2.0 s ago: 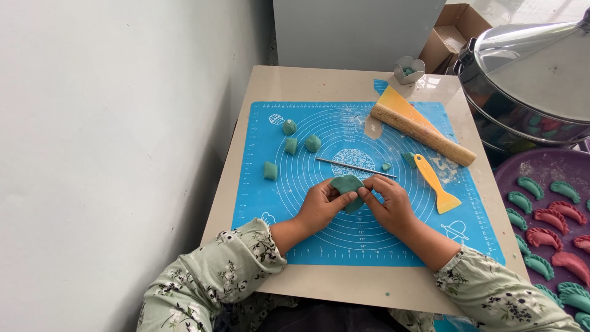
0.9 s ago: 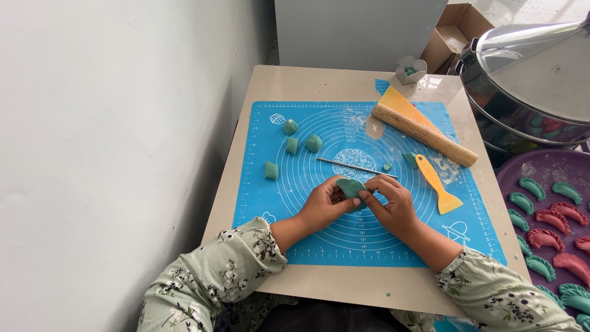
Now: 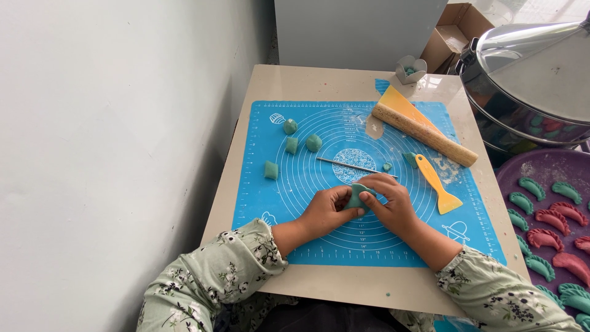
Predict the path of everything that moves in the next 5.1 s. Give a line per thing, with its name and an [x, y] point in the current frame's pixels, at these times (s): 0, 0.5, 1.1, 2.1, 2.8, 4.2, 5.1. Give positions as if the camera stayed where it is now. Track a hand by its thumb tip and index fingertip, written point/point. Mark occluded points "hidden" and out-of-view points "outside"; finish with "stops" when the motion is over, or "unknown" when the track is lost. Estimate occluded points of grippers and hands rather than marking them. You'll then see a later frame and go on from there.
green half-moon dough dumpling: [359, 196] [362, 196] [356, 203] [353, 193] [356, 194] [346, 181] [349, 178]
left hand: [364, 211]/[363, 199] [362, 206]/[363, 195] [366, 213]/[365, 199] [354, 190]/[356, 183] [358, 199]/[360, 191] [350, 187]/[348, 181] [356, 190]/[350, 181]
right hand: [360, 190]/[353, 183] [381, 195]/[357, 178] [362, 202]/[354, 186] [360, 191]/[356, 192] [366, 187]/[360, 186] [363, 184]/[360, 188] [357, 188]/[359, 193]

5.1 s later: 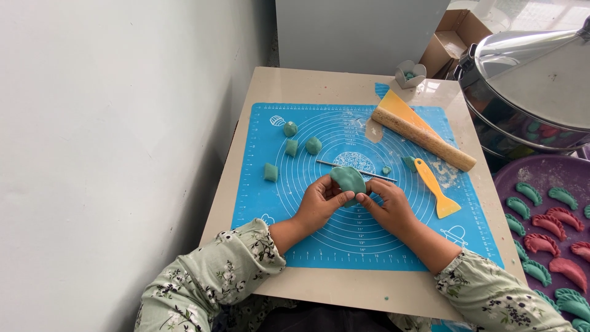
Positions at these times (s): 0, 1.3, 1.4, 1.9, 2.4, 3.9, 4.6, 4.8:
green half-moon dough dumpling: [349, 181] [364, 196] [354, 198] [359, 204] [359, 201] [353, 193] stops
left hand: [356, 192]/[350, 184] [351, 190]/[368, 202] [351, 191]/[363, 197] [364, 213]/[370, 199] [363, 210]/[367, 199] [357, 200]/[358, 185] [351, 192]/[357, 178] [344, 186]/[356, 178]
right hand: [357, 191]/[358, 196] [362, 196]/[366, 194] [346, 219]/[354, 206] [363, 189]/[360, 186] [372, 192]/[362, 179] [364, 190]/[362, 185] [362, 190]/[361, 192] [362, 190]/[361, 193]

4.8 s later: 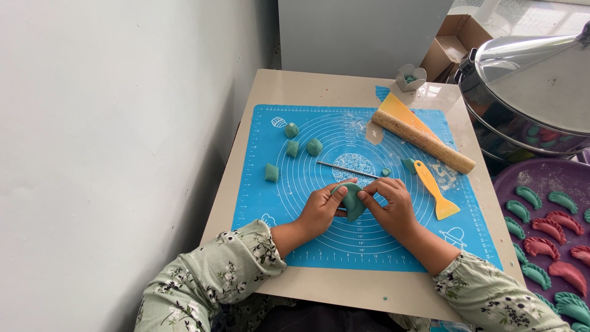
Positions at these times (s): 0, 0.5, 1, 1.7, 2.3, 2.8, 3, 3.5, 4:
left hand: [344, 188]/[355, 180] [352, 200]/[345, 179] [349, 189]/[346, 179] [349, 189]/[346, 178] [349, 190]/[352, 181] [347, 193]/[352, 182] [348, 192]/[352, 180] [353, 199]/[353, 169] [352, 195]/[350, 174]
right hand: [362, 191]/[361, 194] [362, 189]/[358, 189] [373, 142]/[375, 131] [338, 133]/[342, 124] [348, 221]/[338, 178] [351, 228]/[343, 181] [353, 215]/[347, 173] [361, 189]/[362, 186] [365, 189]/[365, 187]

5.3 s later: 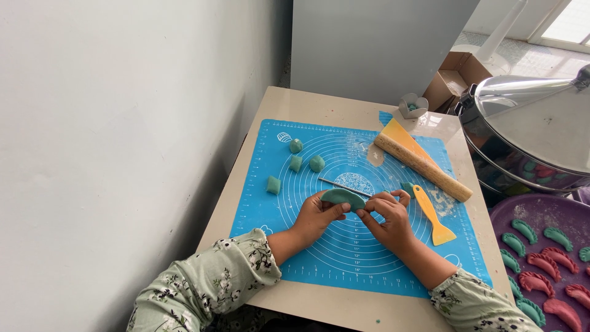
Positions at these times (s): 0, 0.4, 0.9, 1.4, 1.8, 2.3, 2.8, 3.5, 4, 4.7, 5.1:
right hand: [361, 209]/[363, 212] [359, 211]/[362, 216] [356, 215]/[360, 219] [354, 216]/[357, 218] [352, 220]/[355, 218] [353, 216]/[356, 217] [353, 216]/[357, 217] [352, 216]/[355, 216] [351, 220]/[354, 220] [352, 219]/[355, 220] [354, 216]/[359, 217]

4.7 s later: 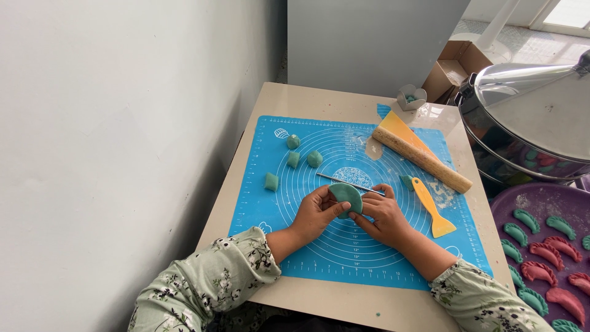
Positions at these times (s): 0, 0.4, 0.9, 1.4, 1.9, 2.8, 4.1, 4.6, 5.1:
green half-moon dough dumpling: [348, 196] [346, 194] [344, 193] [351, 195] [348, 196] [352, 209] [353, 224] [352, 226] [356, 220]
left hand: [352, 204]/[348, 191] [351, 204]/[348, 187] [345, 202]/[341, 182] [349, 205]/[345, 187] [346, 202]/[343, 186] [351, 211]/[353, 198] [360, 229]/[361, 213] stops
right hand: [351, 214]/[354, 214] [352, 210]/[358, 212] [352, 211]/[357, 213] [354, 210]/[360, 213] [353, 212]/[359, 212] [359, 207]/[362, 206] [362, 214]/[360, 212] [361, 212]/[357, 211] [366, 207]/[357, 202]

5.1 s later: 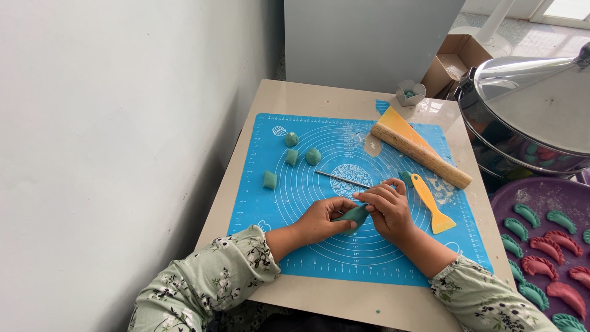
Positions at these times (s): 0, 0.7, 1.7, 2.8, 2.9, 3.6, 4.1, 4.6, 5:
green half-moon dough dumpling: [355, 217] [356, 218] [356, 217] [354, 207] stops
left hand: [355, 224]/[359, 207] [358, 227]/[361, 211] [356, 221]/[360, 207] [355, 214]/[358, 198] [355, 214]/[358, 198] [353, 212]/[355, 197] [349, 208]/[351, 195] [350, 207]/[350, 193] [351, 208]/[353, 196]

